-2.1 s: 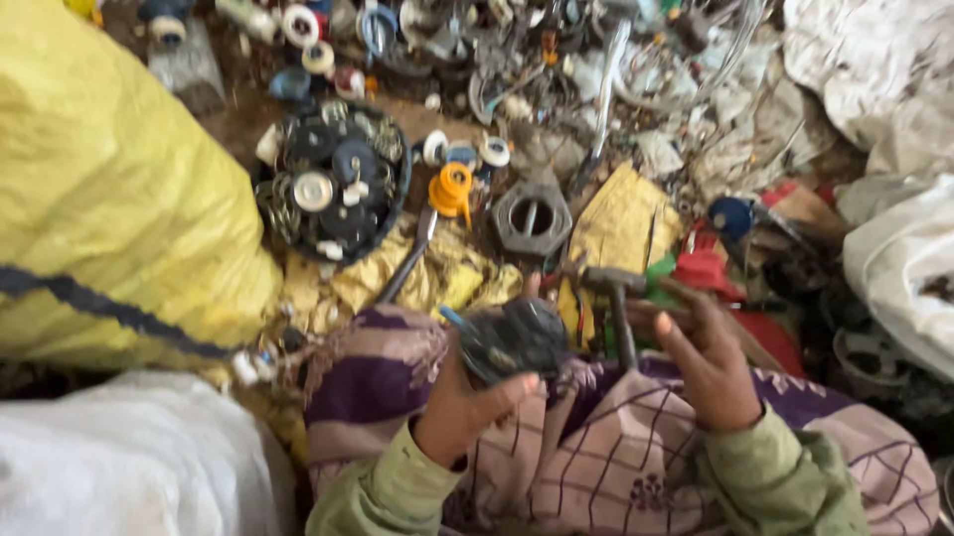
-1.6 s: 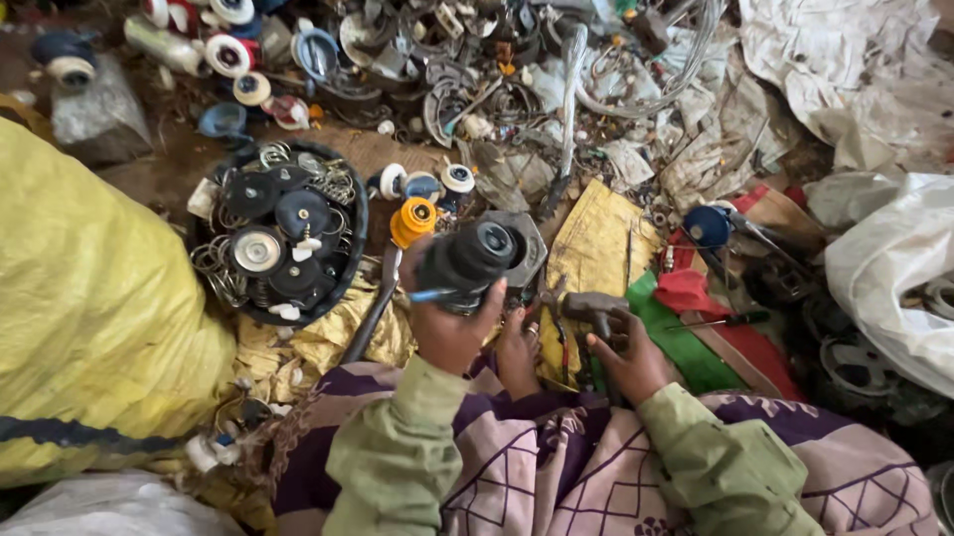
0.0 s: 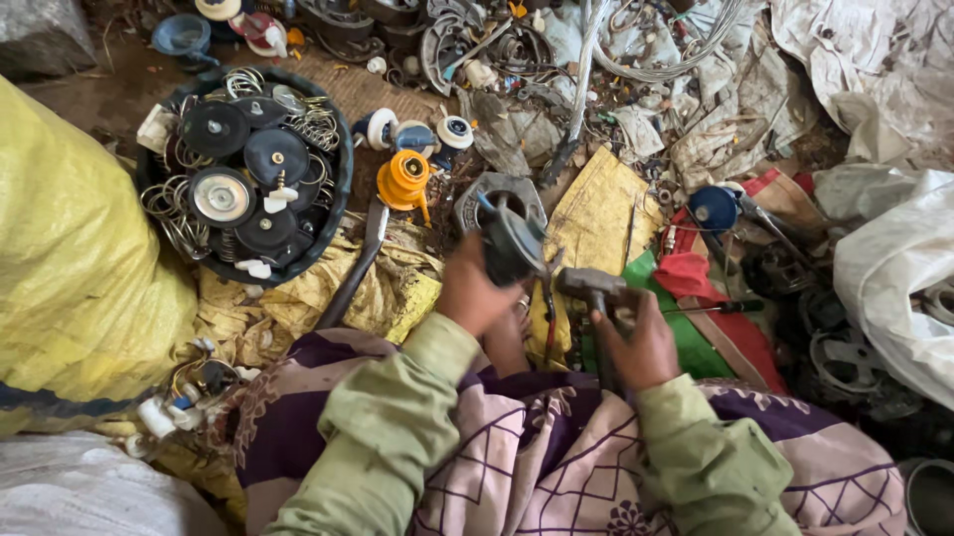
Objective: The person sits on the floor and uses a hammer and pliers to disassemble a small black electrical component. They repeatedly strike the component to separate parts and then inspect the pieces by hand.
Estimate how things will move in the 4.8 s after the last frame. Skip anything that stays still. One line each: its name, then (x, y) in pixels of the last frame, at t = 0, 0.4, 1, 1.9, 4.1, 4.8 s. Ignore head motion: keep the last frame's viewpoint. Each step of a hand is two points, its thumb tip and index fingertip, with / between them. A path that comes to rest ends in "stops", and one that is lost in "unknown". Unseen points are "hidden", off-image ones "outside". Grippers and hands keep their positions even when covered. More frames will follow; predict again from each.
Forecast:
blue-black gas regulator body: (510, 244) (494, 241) (480, 234) (478, 232) (463, 227) (464, 231)
metal hammer: (595, 302) (597, 301) (630, 241) (783, 177) (643, 143) (508, 234)
left hand: (521, 281)/(495, 241) (497, 272)/(463, 241) (494, 271)/(467, 250) (491, 271)/(464, 250) (479, 266)/(453, 253) (481, 262)/(450, 240)
right hand: (597, 318)/(626, 299) (589, 323)/(588, 330) (613, 305)/(622, 275) (700, 266)/(661, 259) (618, 245)/(622, 248) (538, 278)/(546, 294)

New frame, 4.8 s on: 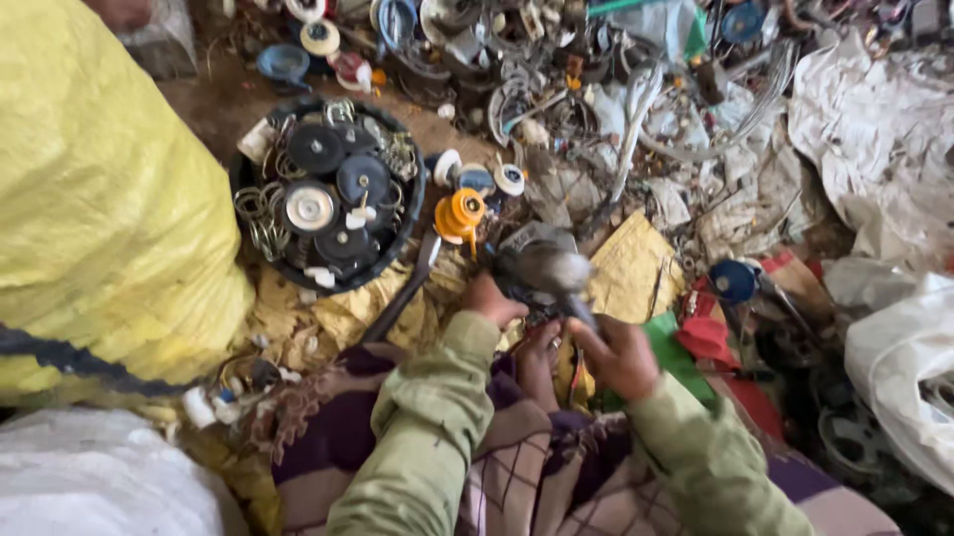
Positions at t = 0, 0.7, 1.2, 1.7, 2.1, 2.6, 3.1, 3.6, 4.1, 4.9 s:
blue-black gas regulator body: (511, 274) (509, 273) (510, 270) (507, 275) (507, 270) (508, 272) (504, 277) (497, 257) (460, 277) (491, 266)
metal hammer: (560, 283) (564, 260) (854, 313) (741, 233) (607, 259) (895, 325) (564, 274) (652, 305) (627, 332) (622, 328)
black diaphragm disc with metal centre: hidden hidden hidden hidden hidden hidden hidden hidden (462, 274) (492, 264)
left hand: (525, 305)/(496, 280) (518, 305)/(493, 286) (521, 306)/(494, 287) (521, 310)/(497, 297) (523, 305)/(496, 283) (521, 308)/(494, 286) (519, 304)/(497, 291) (513, 294)/(497, 253) (499, 330)/(480, 260) (442, 268)/(491, 241)
right hand: (585, 328)/(588, 344) (571, 304)/(577, 331) (768, 337)/(729, 316) (686, 315)/(677, 321) (611, 306)/(627, 317) (865, 337)/(816, 331) (574, 321)/(584, 343) (654, 342)/(680, 352) (621, 369)/(651, 375) (613, 369)/(653, 361)

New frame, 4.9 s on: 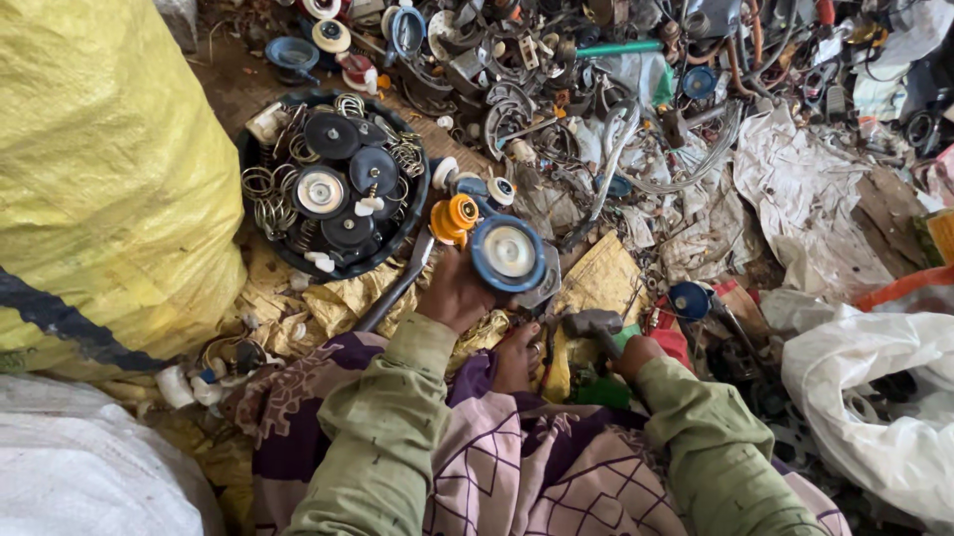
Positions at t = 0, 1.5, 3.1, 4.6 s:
blue-black gas regulator body: (507, 253) (473, 245) (467, 259) (505, 339)
black diaphragm disc with metal centre: (508, 252) (473, 245) (469, 258) (516, 345)
left hand: (465, 250)/(506, 232) (435, 207)/(488, 213) (438, 210)/(460, 214) (471, 300)/(506, 312)
right hand: (592, 365)/(627, 360) (625, 221)/(620, 197) outside (522, 357)/(524, 354)

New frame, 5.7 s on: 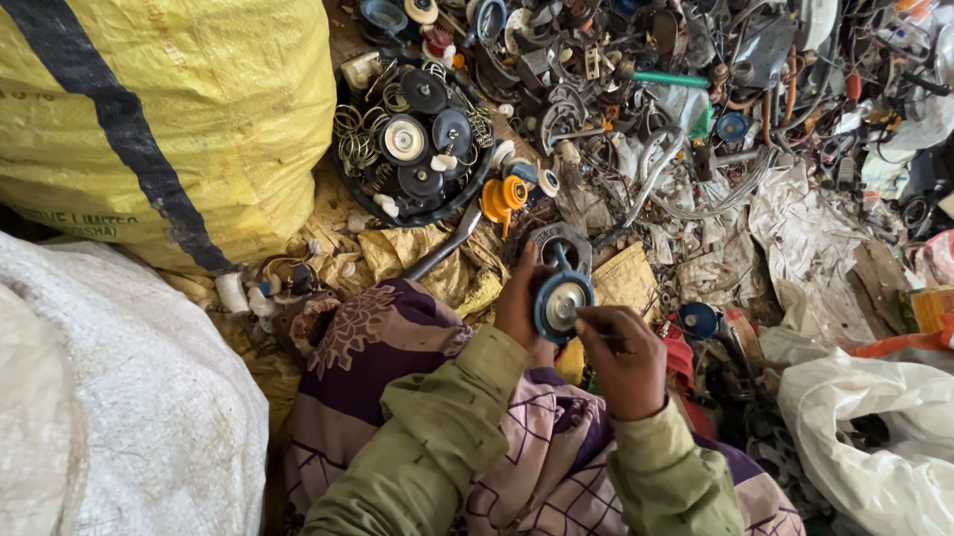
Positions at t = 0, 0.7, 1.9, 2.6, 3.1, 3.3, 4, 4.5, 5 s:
blue-black gas regulator body: (560, 305) (571, 331) (571, 334) (554, 301) (553, 293) (552, 294) (551, 296) (557, 309) (567, 310)
black diaphragm disc with metal centre: (563, 305) (572, 334) (572, 337) (596, 339) (583, 320) (515, 326) (426, 99) stops
left hand: (528, 248)/(560, 274) (568, 272)/(569, 320) (566, 277)/(561, 326) (530, 257)/(549, 263) (528, 256)/(547, 267) (536, 257)/(554, 273) (531, 256)/(547, 268) (535, 255)/(560, 276) (542, 255)/(566, 278)
right hand: (582, 326)/(585, 314) (564, 368)/(572, 351) (569, 364)/(572, 353) (628, 340)/(622, 337) (610, 316)/(595, 304) (531, 306)/(525, 279) (624, 298)/(609, 277) (605, 339)/(610, 317) (583, 332)/(612, 296)

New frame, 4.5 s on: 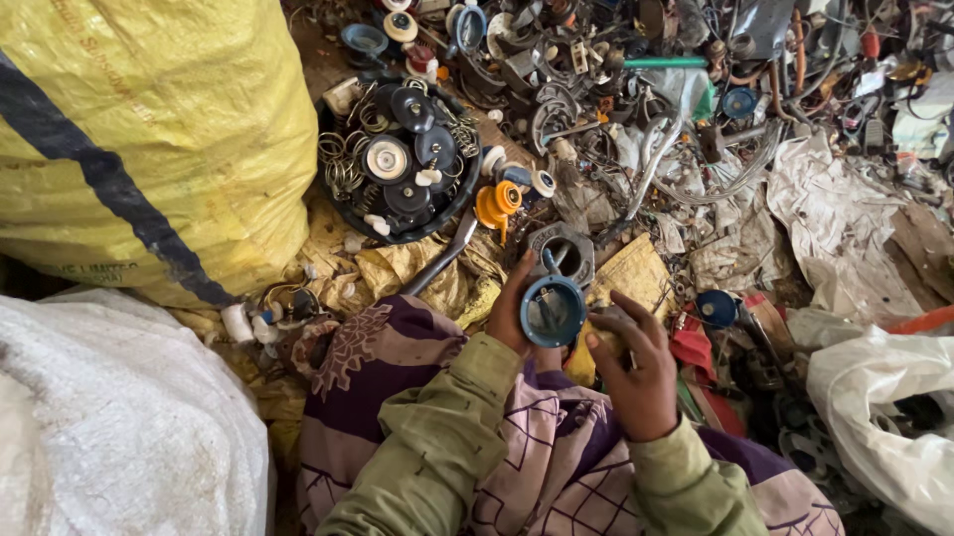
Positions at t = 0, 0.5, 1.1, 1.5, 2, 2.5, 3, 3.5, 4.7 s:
blue-black gas regulator body: (552, 311) (558, 312) (625, 327) (708, 369) (707, 367) (704, 364) (703, 363) (772, 368) (709, 440)
red-handled pliers: hidden hidden hidden (566, 322) (566, 322) (572, 318) (577, 309) (570, 271) (641, 491)
left hand: (524, 258)/(552, 277) (531, 257)/(559, 278) (541, 271)/(549, 289) (547, 301)/(544, 311) (580, 339)/(575, 332) (602, 344)/(591, 338) (611, 322)/(600, 317) (644, 340)/(632, 286) outside
right hand: (595, 340)/(598, 316) (573, 334)/(601, 294) (663, 328)/(630, 317) (748, 377)/(724, 356) (733, 379)/(705, 363) (727, 378)/(706, 365) (725, 377)/(705, 362) (793, 392)/(770, 357) (740, 454)/(728, 438)

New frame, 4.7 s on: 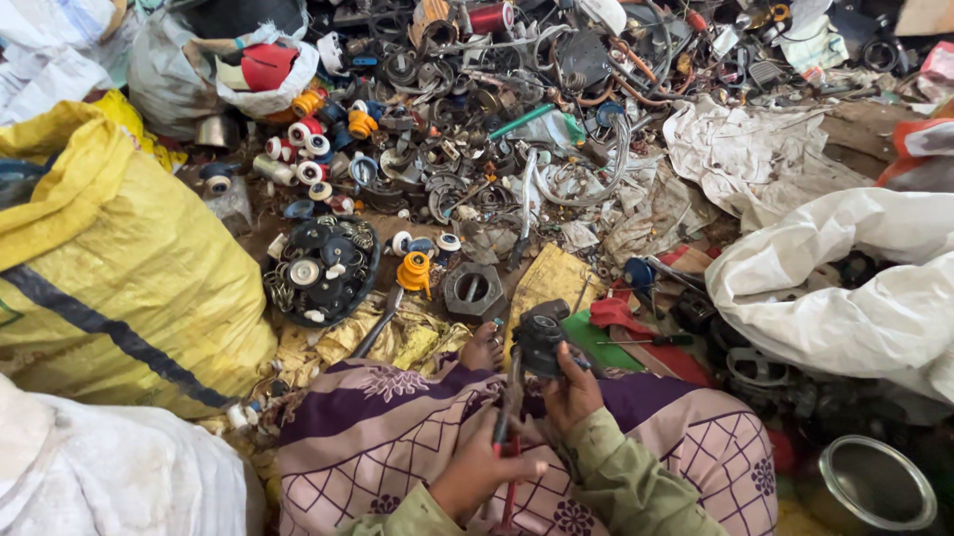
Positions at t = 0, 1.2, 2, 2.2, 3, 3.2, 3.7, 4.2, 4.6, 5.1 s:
blue-black gas regulator body: (541, 342) (467, 295) (444, 262) (437, 246) (454, 254) (453, 262) (457, 255) (458, 256) stops
metal hammer: (552, 311) (552, 311) (545, 311) (543, 310) (542, 308) (528, 293) (525, 202) (516, 231) (572, 148) (564, 225)
red-handled pliers: (510, 405) (450, 370) (439, 286) (445, 275) (469, 288) (469, 293) (470, 287) (472, 292) stops
left hand: (535, 464)/(521, 430) (463, 405)/(447, 395) (430, 287)/(419, 301) (430, 282)/(421, 289) (461, 301)/(442, 309) (455, 302)/(442, 309) (463, 297)/(437, 304) (462, 299)/(438, 307) (451, 301)/(439, 307) (444, 305)/(441, 308)
right hand: (568, 343)/(559, 336) (561, 338)/(584, 322) (564, 344)/(572, 332) (561, 343)/(570, 329) (541, 330)/(562, 326) (529, 319)/(551, 317) (501, 236)/(507, 237) (503, 252)/(497, 275) (559, 126)/(548, 151) (548, 243)/(542, 274)

